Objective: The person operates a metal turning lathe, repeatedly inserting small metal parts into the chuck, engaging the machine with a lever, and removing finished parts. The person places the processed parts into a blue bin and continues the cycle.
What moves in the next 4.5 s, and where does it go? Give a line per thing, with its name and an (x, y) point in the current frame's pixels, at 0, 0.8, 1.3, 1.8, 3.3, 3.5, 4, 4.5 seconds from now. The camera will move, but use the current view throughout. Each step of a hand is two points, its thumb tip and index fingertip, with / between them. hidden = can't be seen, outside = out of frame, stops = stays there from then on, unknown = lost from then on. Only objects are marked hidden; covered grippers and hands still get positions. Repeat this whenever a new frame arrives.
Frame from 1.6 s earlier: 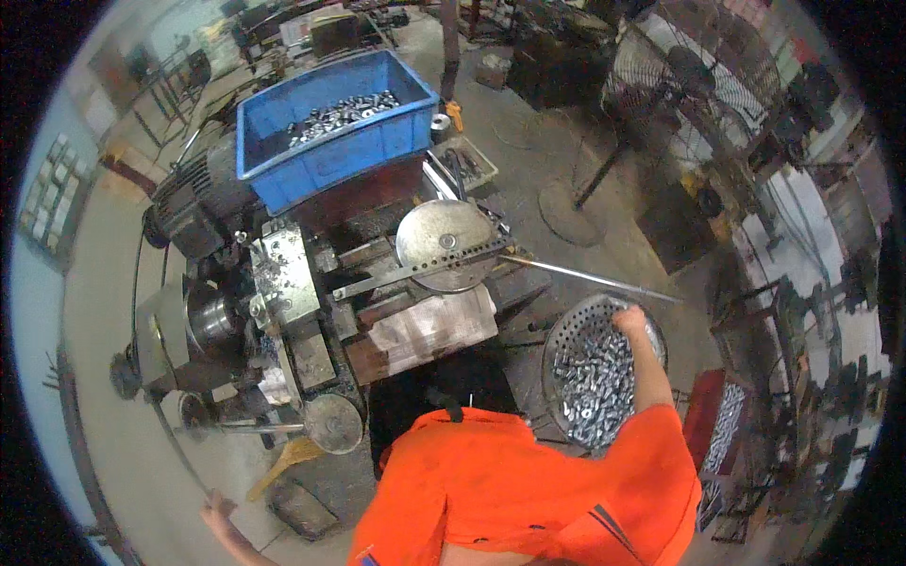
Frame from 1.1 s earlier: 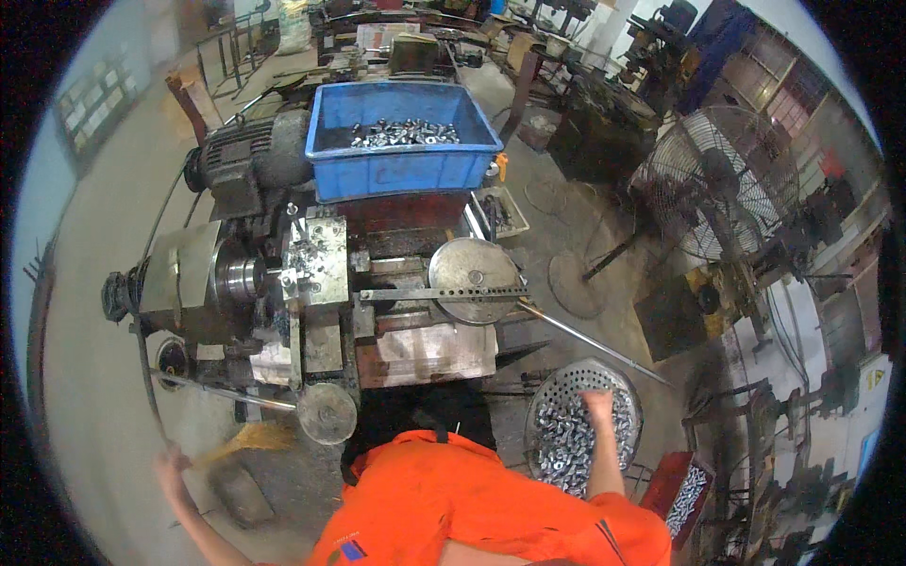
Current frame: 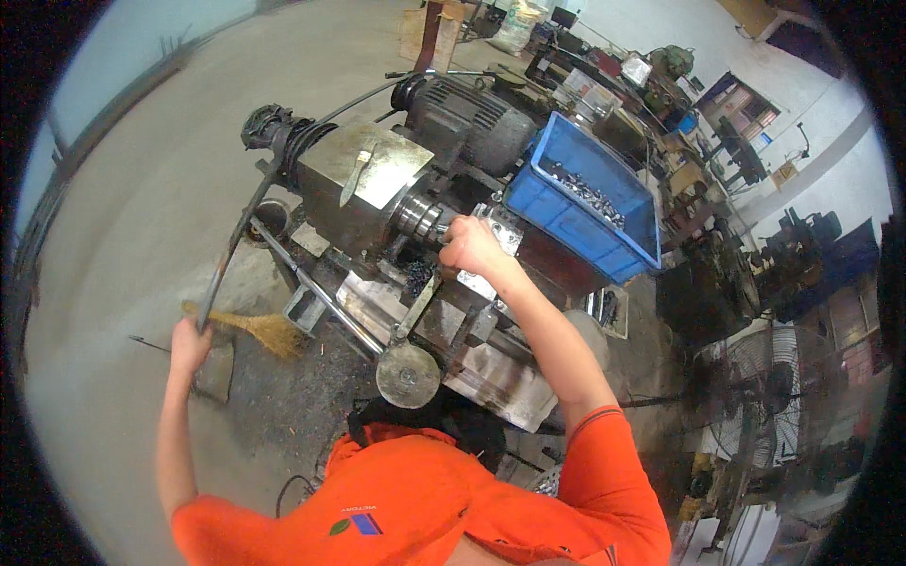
long curved steel lever: (243, 224) (211, 205) (235, 180) (235, 197) stops
steel feed lever with large disc: (599, 420) (599, 420) (599, 420) (601, 415) (549, 428) (569, 435) (598, 423) (600, 427)
sliding tool block: (494, 243) (494, 243) (494, 243) (494, 243) (474, 244) (480, 248) stops
left hand: (208, 328)/(199, 328) (154, 282)/(151, 279) (185, 244)/(180, 231) (282, 299)/(280, 289) (274, 234)/(270, 255) (271, 238)/(269, 257) (263, 246)/(267, 257) (301, 309)/(288, 305)
right hand: (452, 251)/(452, 247) (441, 241)/(449, 240) (477, 273)/(479, 260) (598, 421)/(606, 407) (528, 491)/(528, 490) (569, 486)/(579, 476) (611, 456)/(625, 447) (607, 460)/(613, 458)

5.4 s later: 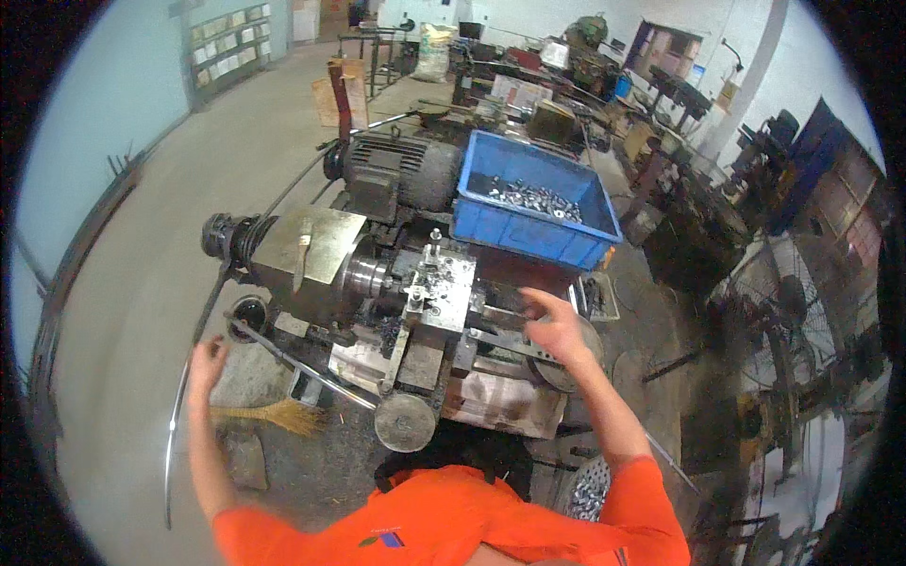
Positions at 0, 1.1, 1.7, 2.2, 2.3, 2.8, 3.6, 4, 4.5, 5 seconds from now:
long curved steel lever: (207, 308) (209, 312) (225, 320) (226, 305) (227, 304) (216, 301) (212, 298) (219, 298) (227, 306) (223, 324)
small metal part: hidden hidden hidden hidden hidden hidden hidden (588, 482) (613, 463) (448, 299)
left hand: (221, 352)/(217, 342) (190, 395)/(183, 399) (228, 413)/(212, 410) (227, 383)/(224, 382) (224, 382)/(221, 382) (202, 375)/(204, 376) (200, 369)/(199, 370) (206, 370)/(204, 371) (221, 382)/(220, 381) (223, 411)/(219, 411)
right hand: (529, 326)/(524, 294) (386, 301)/(392, 291) (390, 296)/(398, 287) (523, 221)/(524, 196) (537, 236)/(537, 208) (639, 458)/(641, 450) (594, 485)/(596, 484) (586, 488)/(589, 486) (616, 462)/(614, 465) (465, 320)/(451, 308)

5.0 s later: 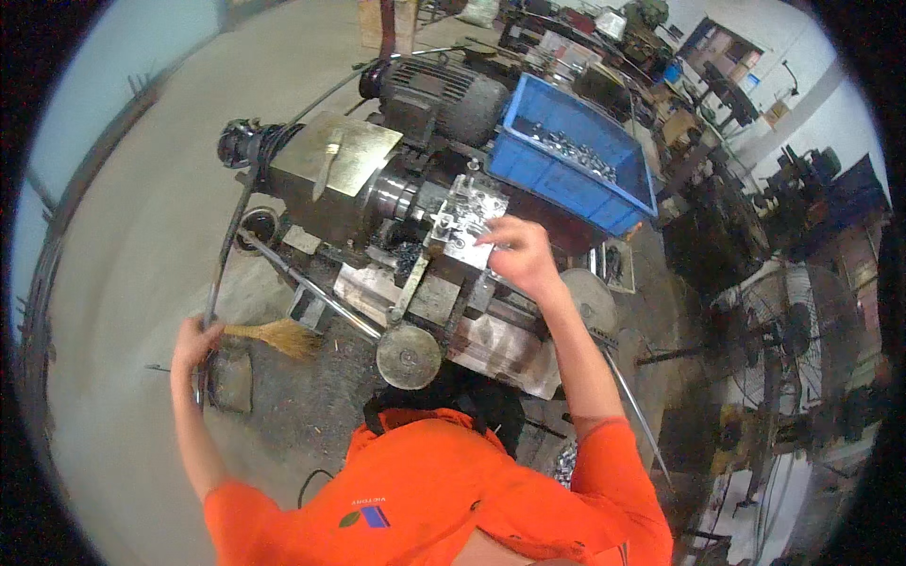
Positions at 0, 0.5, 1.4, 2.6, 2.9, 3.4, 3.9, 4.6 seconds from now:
long curved steel lever: (232, 233) (230, 239) (204, 220) (215, 216) stops
steel feed lever with large disc: (619, 379) (619, 379) (619, 379) (620, 388) (585, 396) (585, 393) (608, 390) (652, 386)
steel lever with small disc: (317, 290) (317, 290) (317, 290) (317, 290) (303, 286) stops
small metal part: (478, 235) (416, 209) hidden (418, 210) stops
left hand: (220, 327)/(216, 326) (220, 345)/(210, 347) (154, 297)/(150, 294) (276, 296)/(271, 290) (264, 246)/(264, 261) (275, 247)/(274, 266) (271, 253)/(268, 263) (304, 305)/(288, 301)
right hand: (495, 259)/(482, 244) (425, 220)/(427, 217) (423, 214)/(432, 212) (628, 428)/(635, 423) (573, 461)/(572, 461) (554, 463)/(551, 461) (609, 448)/(619, 437) (577, 429)/(588, 413)

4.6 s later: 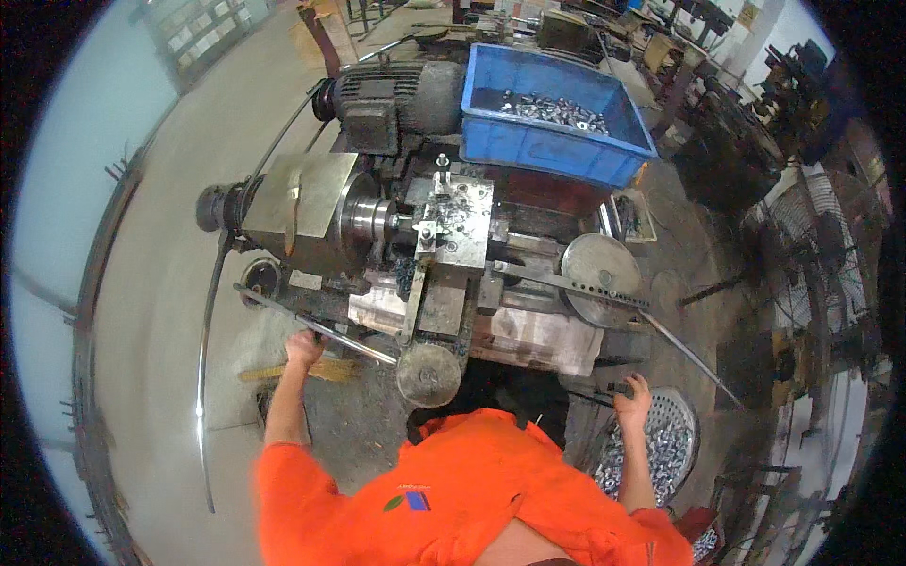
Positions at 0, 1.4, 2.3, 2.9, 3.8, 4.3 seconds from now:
long curved steel lever: (212, 283) (231, 282) (229, 269) (214, 278) (232, 281) (233, 283)
small metal part: hidden hidden hidden hidden (657, 424) (635, 339)
left hand: (326, 339)/(311, 339) (230, 367)/(234, 386) (232, 339)/(235, 336) (220, 338)/(222, 336) (239, 345)/(241, 348) (245, 344)/(244, 344)
right hand: (623, 396)/(631, 377) (395, 243)/(400, 229) (655, 321)/(658, 298) (661, 429)/(665, 428) (654, 427)/(667, 422) (639, 360)/(633, 351)

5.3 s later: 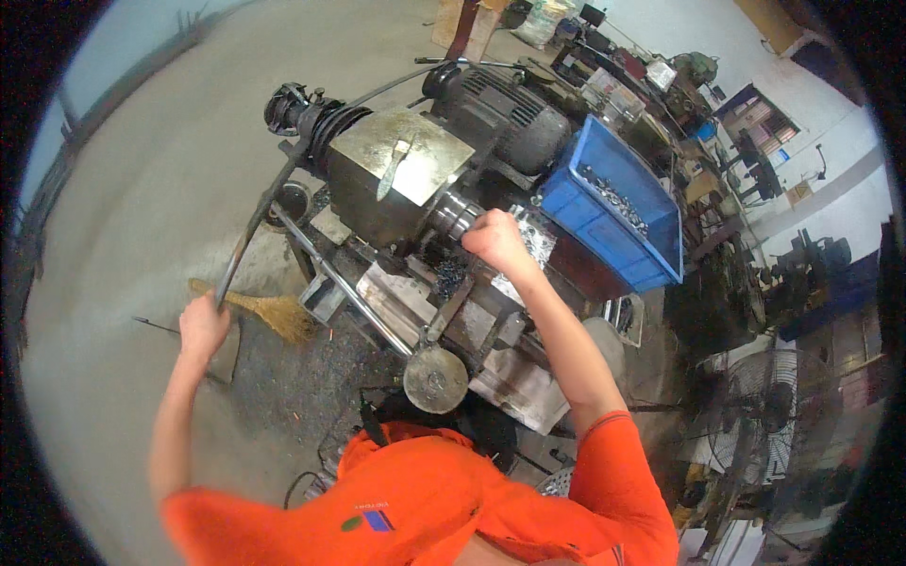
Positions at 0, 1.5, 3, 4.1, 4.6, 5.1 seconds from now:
long curved steel lever: (259, 212) (240, 183) (240, 183) (240, 183) (245, 182) (272, 195)
steel feed lever with large disc: (620, 379) (607, 428) (623, 428) stops
sliding tool block: (527, 243) (490, 246) (520, 252) stops
small metal part: (471, 226) (470, 230) (470, 230) (470, 230) (486, 227) (502, 224)
left hand: (222, 310)/(211, 304) (266, 224)/(264, 230) (281, 245)/(283, 254) (260, 250)/(260, 238) (179, 254)/(178, 274) (227, 298)/(220, 294)
right hand: (473, 240)/(476, 241) (615, 468)/(620, 468) (604, 447)/(634, 432) (526, 285)/(528, 259) (451, 246)/(455, 234) (510, 237)/(519, 232)

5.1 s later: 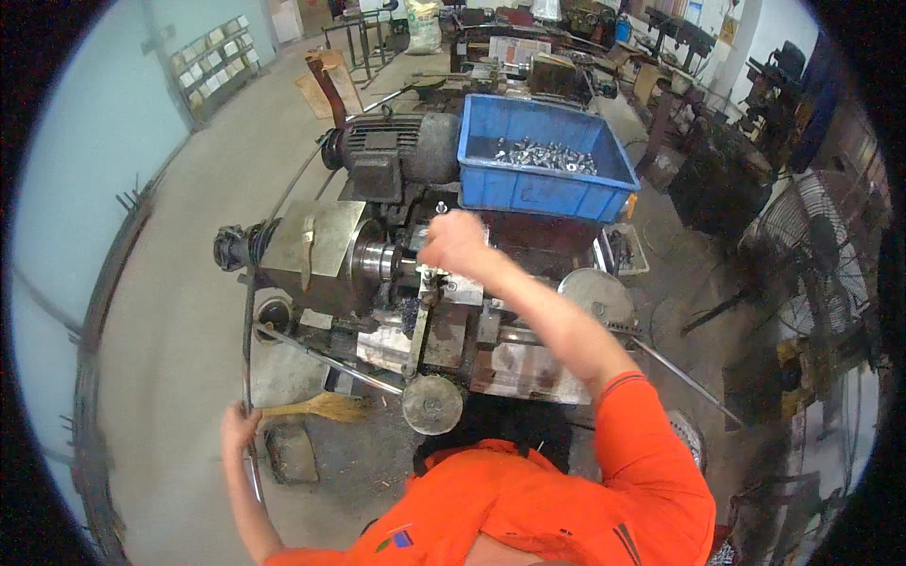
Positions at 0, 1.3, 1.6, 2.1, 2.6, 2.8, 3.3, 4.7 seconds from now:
long curved steel lever: (248, 323) (224, 320) (228, 318) (236, 313) (240, 323) (246, 318) (243, 331) (214, 321)
small metal part: hidden hidden hidden (652, 444) (576, 317) (445, 257) (413, 258) (402, 265)
left hand: (257, 415)/(252, 414) (229, 378)/(232, 378) (232, 380)/(235, 376) (245, 383)/(246, 382) (249, 390)/(247, 390) (260, 410)/(245, 405) (255, 420)/(245, 424) (305, 378)/(299, 372)
right hand: (431, 254)/(440, 244) (658, 460)/(663, 454) (662, 447)/(665, 445) (654, 446)/(657, 449) (582, 351)/(571, 334) (451, 290)/(440, 272) (403, 277)/(409, 272) (670, 372)/(672, 354)

